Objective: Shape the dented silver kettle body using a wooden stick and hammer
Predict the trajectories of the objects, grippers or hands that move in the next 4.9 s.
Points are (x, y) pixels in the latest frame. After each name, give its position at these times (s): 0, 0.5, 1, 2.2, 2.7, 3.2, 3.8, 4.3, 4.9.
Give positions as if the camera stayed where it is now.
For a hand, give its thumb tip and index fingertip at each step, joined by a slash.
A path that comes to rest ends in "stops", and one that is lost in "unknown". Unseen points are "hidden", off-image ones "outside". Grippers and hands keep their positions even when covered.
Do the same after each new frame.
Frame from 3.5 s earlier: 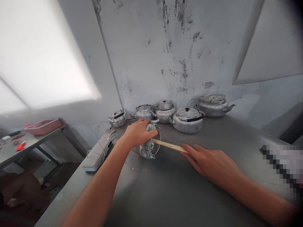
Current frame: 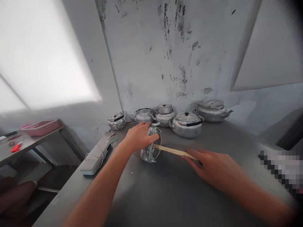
right hand: (187, 156)/(190, 158) (186, 157)/(190, 159) (186, 157)/(193, 160) (186, 155)/(194, 160) (186, 155)/(195, 160) (186, 157)/(195, 162) (187, 156)/(196, 161) (188, 154)/(199, 160) (188, 156)/(188, 155)

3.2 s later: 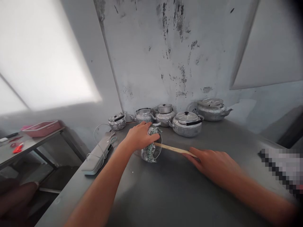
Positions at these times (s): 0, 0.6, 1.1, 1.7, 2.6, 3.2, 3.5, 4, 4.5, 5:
hammer with long wooden handle: (189, 153) (188, 155) (191, 152) (189, 154) (184, 147) stops
right hand: (185, 156)/(194, 161) (186, 156)/(196, 160) (188, 154)/(198, 159) (188, 156)/(188, 155) (173, 146)/(189, 150) stops

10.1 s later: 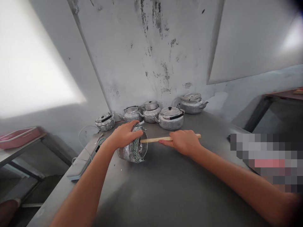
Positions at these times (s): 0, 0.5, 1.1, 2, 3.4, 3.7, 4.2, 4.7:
hammer with long wooden handle: (169, 139) (168, 139) (169, 140) (168, 139) (171, 139) (171, 139) (171, 139) (175, 135)
right hand: (160, 141)/(175, 144) (159, 142)/(175, 144) (159, 142)/(174, 145) (160, 141)/(175, 144) (161, 140)/(175, 143) (161, 140)/(176, 143) (161, 140)/(176, 142) (165, 135)/(181, 139)

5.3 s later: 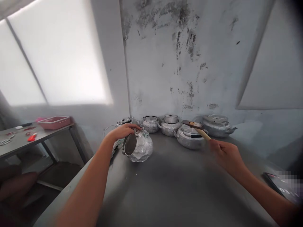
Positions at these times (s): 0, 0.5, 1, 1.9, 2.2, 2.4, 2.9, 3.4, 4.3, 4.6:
dented silver kettle: (139, 146) (143, 145) (144, 151) (158, 149) (156, 146) (156, 146) (153, 146) (150, 146) stops
hammer with long wooden handle: (208, 139) (191, 160) (191, 166) stops
left hand: (132, 133)/(141, 132) (139, 132)/(145, 127) (139, 137)/(147, 130) (159, 137)/(155, 141) (158, 133)/(151, 139) (159, 134)/(148, 137) (153, 136)/(149, 127) (150, 135)/(145, 123) (153, 128)/(154, 127) (150, 127)/(151, 126)
right hand: (209, 139)/(216, 152) (188, 160)/(202, 166) (189, 156)/(196, 165) (191, 155)/(193, 157) (190, 156)/(192, 159) (190, 156)/(192, 160) stops

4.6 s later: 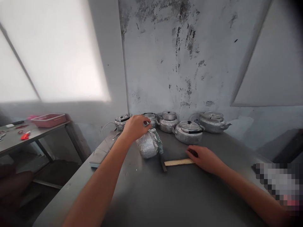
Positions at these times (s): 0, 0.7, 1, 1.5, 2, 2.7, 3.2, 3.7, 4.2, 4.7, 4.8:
dented silver kettle: (149, 144) (142, 144) (142, 146) (145, 146) (145, 146) (150, 150) (150, 150) (152, 146) (151, 141) (148, 145) (148, 144)
hammer with long wooden handle: (192, 161) (192, 161) (192, 161) (192, 161) (192, 161) (192, 161) (192, 161) (206, 158) (204, 147) (209, 150) (209, 149)
left hand: (150, 124)/(151, 124) (142, 124)/(141, 125) (146, 124)/(142, 126) (152, 126)/(151, 127) (152, 127)/(151, 127) (153, 128)/(149, 129) (148, 126)/(142, 127) (149, 125)/(141, 127) (151, 124)/(143, 126) (150, 123)/(140, 127) (152, 124)/(140, 128)
right hand: (187, 152)/(189, 156) (186, 153)/(188, 156) (186, 153)/(188, 156) (186, 153)/(188, 156) (186, 153)/(188, 157) (186, 153)/(188, 157) (184, 153)/(187, 158) (193, 158)/(197, 161) (193, 139)/(197, 148) stops

